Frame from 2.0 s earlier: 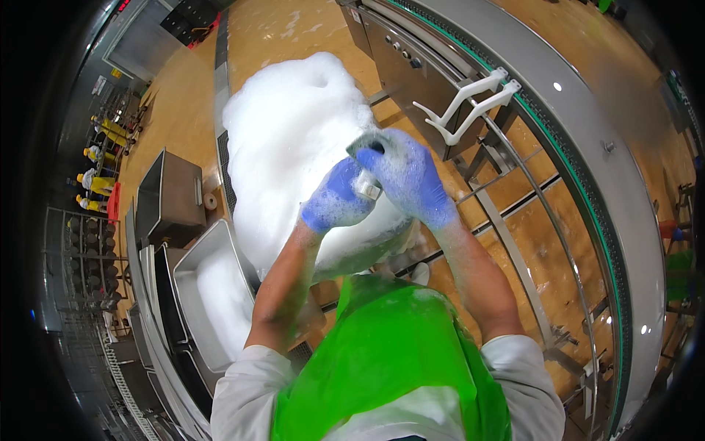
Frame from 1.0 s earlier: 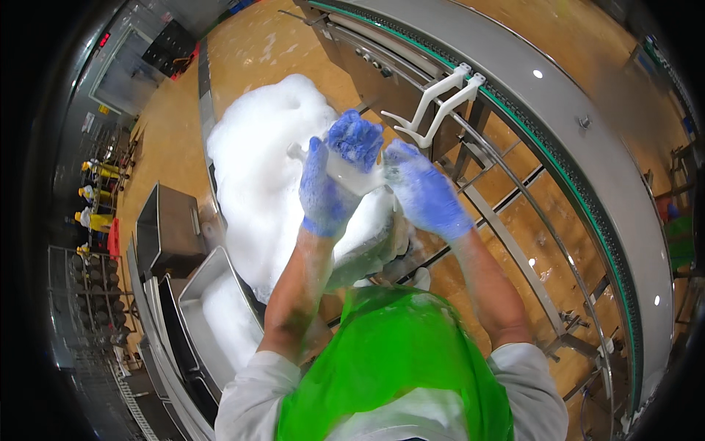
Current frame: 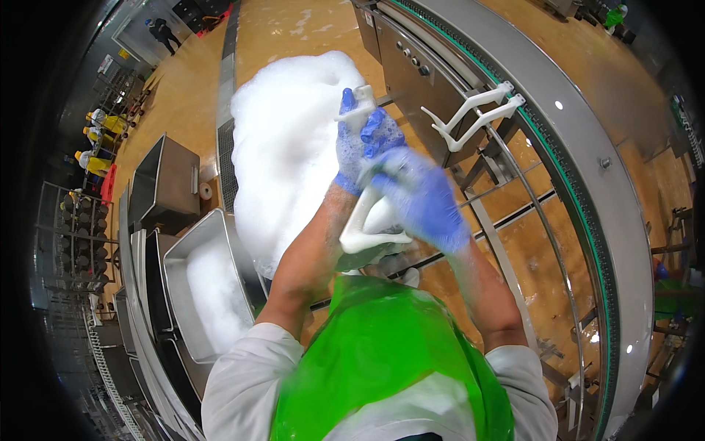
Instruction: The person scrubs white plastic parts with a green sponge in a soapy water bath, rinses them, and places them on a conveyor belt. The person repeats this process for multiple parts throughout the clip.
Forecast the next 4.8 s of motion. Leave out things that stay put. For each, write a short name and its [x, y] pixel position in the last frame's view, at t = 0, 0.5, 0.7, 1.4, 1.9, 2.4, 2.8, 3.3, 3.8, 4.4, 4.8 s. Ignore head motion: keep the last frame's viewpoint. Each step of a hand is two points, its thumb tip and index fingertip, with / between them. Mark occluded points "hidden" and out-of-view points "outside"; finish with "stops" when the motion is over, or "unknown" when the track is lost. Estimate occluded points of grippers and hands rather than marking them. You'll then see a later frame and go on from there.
green sponge: [374, 176] [379, 212] [396, 235] [385, 231] [414, 164] [434, 155] [448, 149] [467, 141] [432, 140] [438, 143] [448, 141]
white plastic hook: [365, 198] [368, 173] [340, 154] [354, 193] [375, 141] [385, 133] [393, 122] [399, 194] [396, 204] [391, 206] [400, 200]
left hand: [338, 91]/[361, 128] [348, 82]/[367, 94] [289, 83]/[328, 94] [308, 88]/[340, 110] [341, 104]/[355, 99] [362, 115]/[407, 101] [379, 120]/[421, 113] [400, 144]/[422, 162] [418, 161]/[425, 189] [416, 165]/[420, 196] [422, 159]/[428, 192]
right hand: [377, 182]/[375, 175] [383, 229]/[382, 216] [408, 231]/[400, 219] [374, 252]/[390, 236] [398, 174]/[390, 168] [388, 169]/[414, 125] [386, 185]/[400, 141] [458, 136]/[458, 137] [449, 134]/[448, 125] [424, 140]/[419, 144] [453, 122]/[449, 126]

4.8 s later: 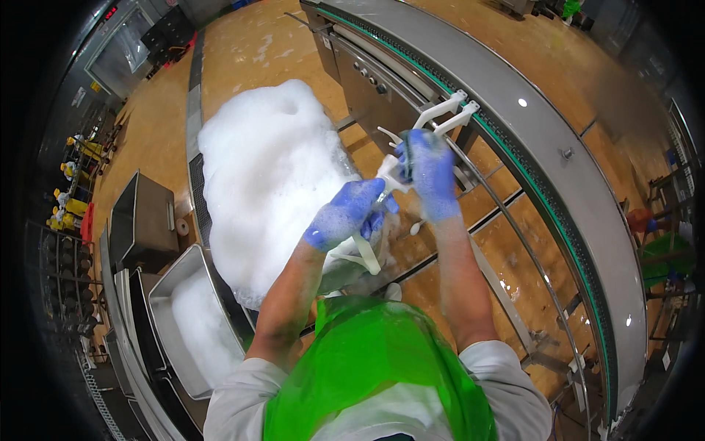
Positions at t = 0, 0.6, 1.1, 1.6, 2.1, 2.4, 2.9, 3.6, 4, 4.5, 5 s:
green sponge: [405, 158] [392, 175] [393, 185] [422, 157] [385, 196] [420, 228] [426, 191] [429, 176] [438, 222] [463, 236] [449, 240]
white plastic hook: [363, 220] [360, 224] [356, 232] [364, 235] [356, 226] [349, 213] [396, 211] [408, 177] [438, 157] [448, 144] [450, 145]
left hand: [380, 179]/[390, 210] [362, 175]/[379, 196] [368, 186]/[377, 217] [380, 194]/[388, 216] [374, 199]/[378, 212] [350, 185]/[368, 194] [399, 202]/[408, 191] [412, 181]/[421, 188] [460, 140]/[455, 128] [470, 124]/[478, 106] [357, 145]/[359, 137]
right hand: [408, 139]/[405, 143] [402, 186]/[394, 169] [413, 191]/[398, 178] [419, 155]/[417, 148] [384, 204]/[383, 194] [428, 214]/[425, 200] [403, 201]/[410, 196] [428, 181]/[425, 180] [437, 227]/[438, 220] [457, 237]/[458, 229] [451, 243]/[448, 229]

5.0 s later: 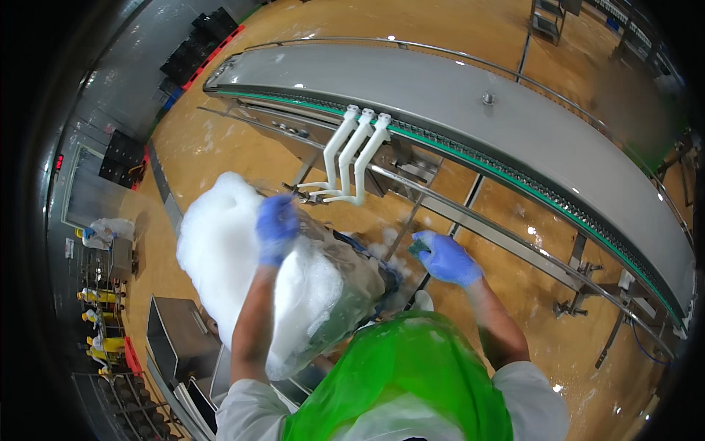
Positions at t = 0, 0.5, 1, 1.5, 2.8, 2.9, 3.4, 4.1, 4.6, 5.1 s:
green sponge: [419, 248] [372, 256] [339, 254] [281, 262] hidden hidden hidden [258, 278] [233, 248] [234, 222]
white plastic hook: hidden hidden hidden hidden hidden hidden [246, 275] [249, 286] [260, 276] [239, 250]
left hand: [295, 207]/[294, 198] [294, 257]/[291, 253] [301, 263]/[299, 261] [242, 247]/[242, 241] [288, 266]/[292, 266] [284, 258]/[290, 257] [266, 258]/[255, 253] [229, 274]/[237, 242] [238, 259]/[257, 252] [270, 265]/[256, 255]
right hand: [421, 251]/[415, 237] [380, 258]/[372, 251] [343, 253]/[333, 249] [290, 266]/[286, 266] [300, 273]/[300, 265] [297, 275]/[295, 266] [247, 273]/[250, 264] [243, 271]/[240, 266] [233, 255]/[231, 248] [231, 228]/[234, 226]

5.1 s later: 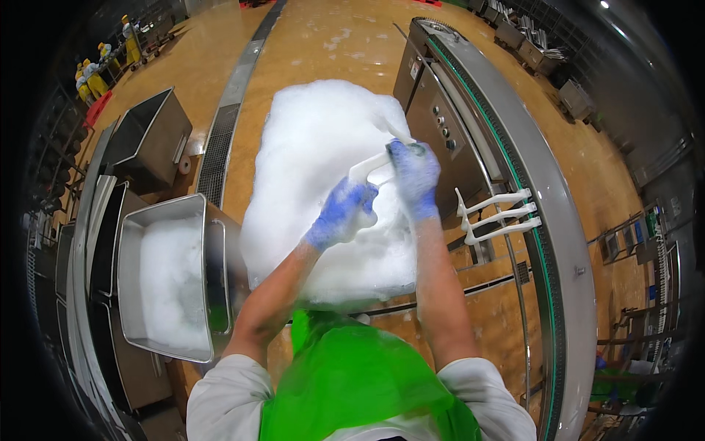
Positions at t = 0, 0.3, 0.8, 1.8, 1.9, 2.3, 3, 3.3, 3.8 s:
green sponge: [393, 149] [399, 158] [381, 163] [376, 178] [376, 158] [368, 181] [410, 136] [415, 160] [433, 193]
white plastic hook: [365, 169] [373, 177] [373, 171] [377, 170] [375, 186] [387, 167] [385, 191] [388, 200] [392, 212]
left hand: [374, 209]/[377, 191] [370, 206]/[375, 190] [372, 186]/[378, 200] [365, 202]/[377, 207] [357, 189]/[380, 207] [343, 165]/[362, 181] [371, 205]/[360, 196] [357, 203]/[351, 195] [357, 197]/[353, 196]
right hand: [387, 150]/[387, 151] [393, 152]/[387, 159] [389, 156]/[386, 153] [361, 175]/[368, 167] [363, 166]/[367, 156] [376, 168]/[384, 164] [404, 133]/[418, 132] [417, 140]/[411, 156] [431, 171]/[431, 191]

